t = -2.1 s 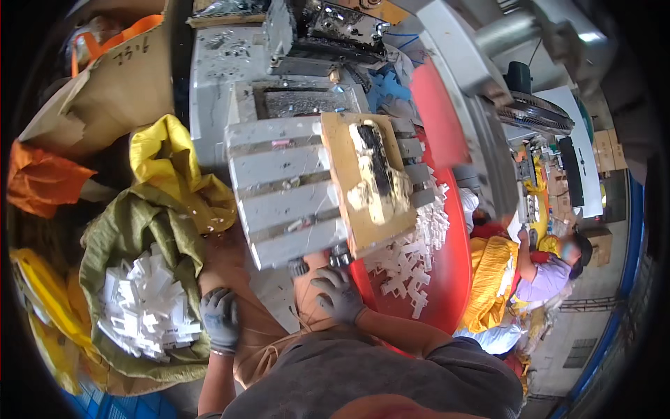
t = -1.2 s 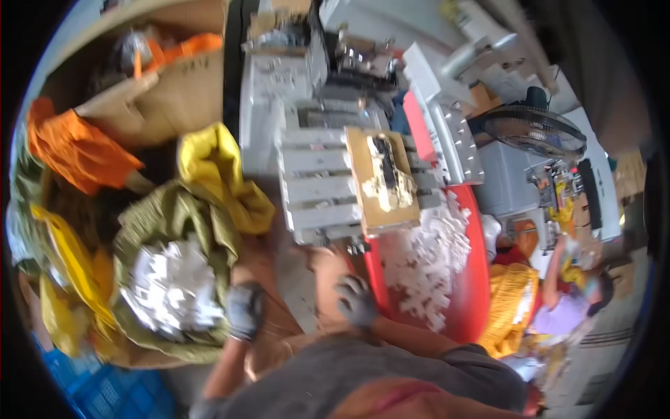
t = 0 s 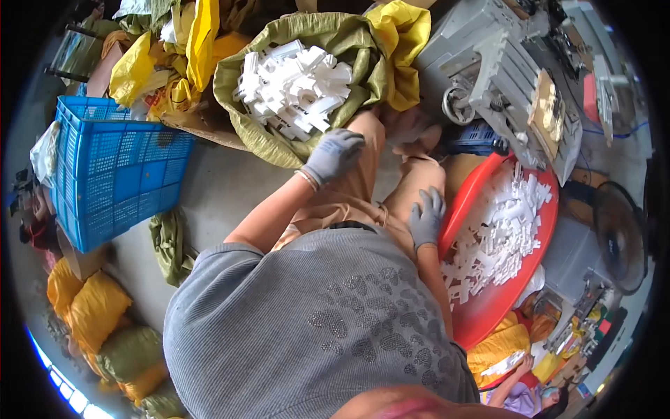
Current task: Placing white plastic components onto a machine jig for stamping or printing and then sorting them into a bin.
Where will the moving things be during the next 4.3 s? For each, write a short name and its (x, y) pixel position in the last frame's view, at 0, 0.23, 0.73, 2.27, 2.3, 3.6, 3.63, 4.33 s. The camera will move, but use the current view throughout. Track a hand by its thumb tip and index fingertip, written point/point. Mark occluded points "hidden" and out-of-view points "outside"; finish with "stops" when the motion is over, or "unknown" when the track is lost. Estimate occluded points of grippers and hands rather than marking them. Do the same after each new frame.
olive green woven sack of white parts: (298, 86) (298, 86) (293, 89) (318, 92) (325, 90) (304, 92) stops
left hand: (359, 153)/(363, 145) (294, 119)/(292, 104) (230, 111)/(221, 109) (277, 125)/(280, 116) (288, 123)/(292, 114) (329, 144)/(333, 135) (329, 144)/(334, 135) (372, 150)/(378, 140)
right hand: (415, 206)/(422, 193) (414, 204)/(420, 193) (347, 91)/(375, 84) (466, 238)/(478, 230) (465, 244)/(477, 235) (438, 248)/(453, 241) (441, 248)/(454, 241) (544, 163)/(554, 149)

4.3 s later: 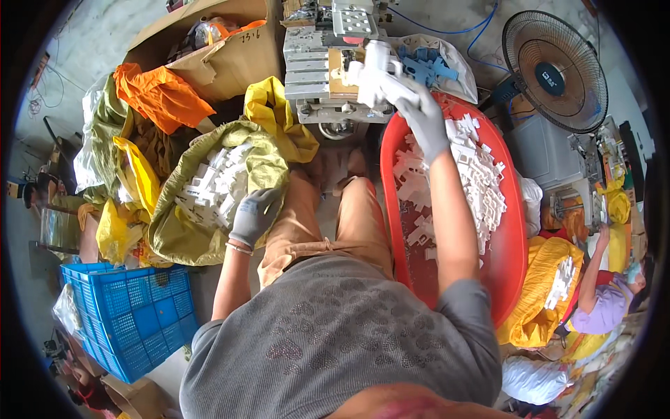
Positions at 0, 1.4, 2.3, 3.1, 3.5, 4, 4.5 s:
white plastic toy gun shell: (375, 75) (355, 73) (355, 73) (355, 73) (317, 59) (209, 177) hidden
white plastic toy gun shell: hidden hidden (418, 221) (429, 177) (408, 93) (354, 72) (358, 74)
left hand: (277, 203)/(278, 193) (282, 232)/(283, 224) (284, 226)/(286, 218) (332, 82)/(330, 61) (293, 86)/(285, 68) (196, 195)/(188, 187) (228, 187)/(229, 181)
right hand: (399, 105)/(399, 88) (415, 196)/(417, 191) (420, 228)/(424, 221) (435, 200)/(438, 183) (421, 121)/(426, 99) (398, 95)/(398, 68) (409, 193)/(406, 194)

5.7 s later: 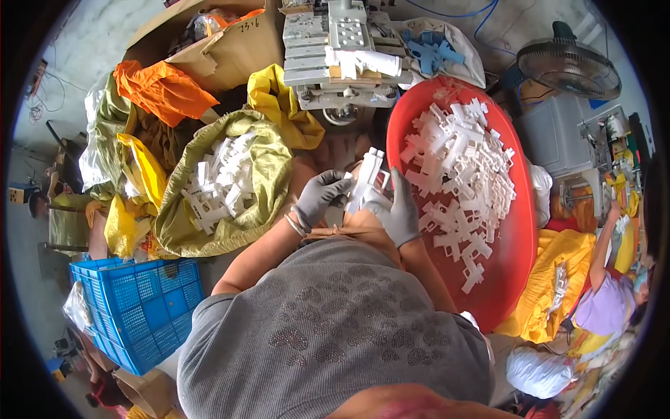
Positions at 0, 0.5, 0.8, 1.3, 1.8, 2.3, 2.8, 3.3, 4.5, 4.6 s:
white plastic toy gun shell: (357, 62) (357, 62) (364, 53) (212, 151) hidden hidden hidden hidden hidden hidden
white plastic toy gun shell: (367, 184) (433, 155) (445, 119) (355, 56) (358, 57) (358, 57) (358, 57) (358, 57) (247, 74) (219, 116)
left hand: (347, 179)/(352, 180) (322, 80)/(319, 65) (335, 61)/(334, 45) (203, 171)/(196, 161) (214, 191)/(213, 185) (249, 193)/(249, 188) (269, 190)/(270, 184) (275, 195)/(274, 188) (236, 103)/(230, 93) (216, 140)/(209, 133)
right hand: (370, 203)/(391, 171) (434, 180)/(439, 161) (448, 146)/(455, 127) (380, 71)/(368, 50) (431, 139)/(433, 131) (431, 172)/(429, 162) (428, 147)/(430, 131) (427, 154)/(425, 149) (412, 60)/(417, 58) (397, 70)/(403, 70)

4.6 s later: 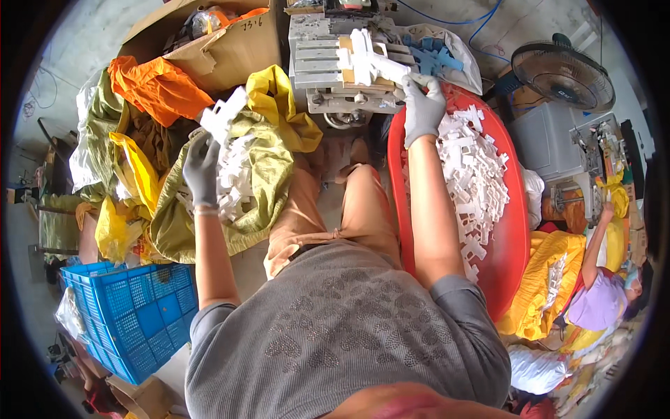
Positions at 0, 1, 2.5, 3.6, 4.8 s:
white plastic toy gun shell: (372, 61) (348, 61) (348, 61) (348, 61) hidden
white plastic toy gun shell: hidden hidden (425, 81) (314, 166) hidden
left hand: (216, 142)/(209, 134) (199, 199)/(195, 194) (343, 71)/(342, 48) (303, 170)/(310, 164) (262, 99)/(259, 103)
right hand: (404, 77)/(410, 77) (426, 194)/(434, 190) (445, 101)/(447, 84) (343, 197)/(336, 179) (371, 208)/(366, 203)

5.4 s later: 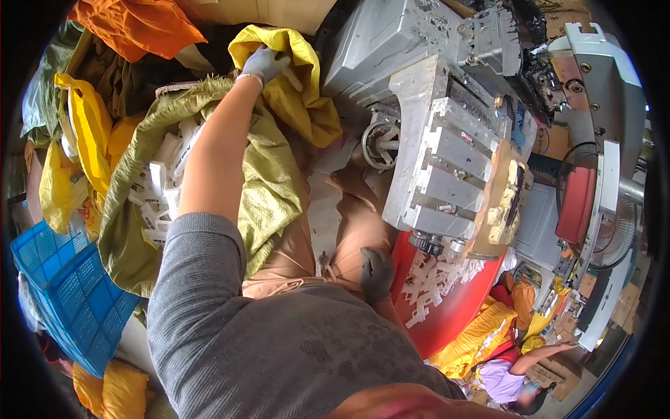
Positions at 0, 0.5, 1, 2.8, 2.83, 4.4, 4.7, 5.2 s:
white plastic toy gun shell: hidden hidden hidden (461, 252) (469, 245) (504, 209) stops
left hand: (283, 60)/(273, 50) (278, 75)/(278, 75) (229, 86)/(233, 75) (305, 242)/(310, 231) (311, 244)/(316, 233) (278, 241)/(279, 233) (278, 240)/(277, 233) (298, 239)/(299, 232)
right hand: (368, 257)/(366, 251) (368, 257)/(365, 250) (376, 267)/(375, 258) (460, 257)/(461, 251) (463, 256)/(463, 251) (471, 222)/(482, 219) (477, 217)/(484, 217) (449, 233)/(450, 227)

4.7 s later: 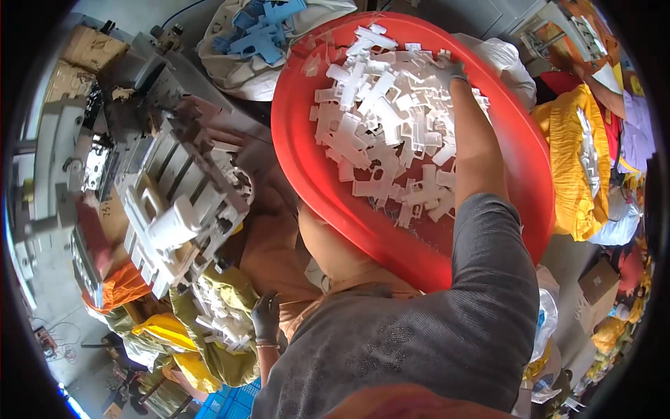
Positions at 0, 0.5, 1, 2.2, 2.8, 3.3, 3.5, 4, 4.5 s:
white plastic toy gun shell: (165, 227) (165, 227) (165, 227) (165, 227) (165, 227) (165, 227) (165, 227) (159, 227) (164, 309)
white plastic toy gun shell: hidden hidden hidden (438, 198) (477, 177) (404, 181) (380, 183) (377, 193) (155, 215)
left hand: (275, 297)/(274, 293) (283, 286)/(283, 280) (289, 277)/(289, 266) (280, 304)/(277, 297) (256, 312)/(249, 307) (245, 327)/(238, 320) (201, 319)/(190, 309) (162, 249)/(141, 234) (180, 324)/(166, 319)
right hand: (427, 65)/(434, 55) (401, 126)/(405, 115) (398, 172)/(395, 160) (434, 211)/(438, 200) (486, 186)/(477, 170) (421, 198)/(413, 179) (401, 200)/(390, 180) (400, 217)/(393, 185) (194, 209)/(156, 202)

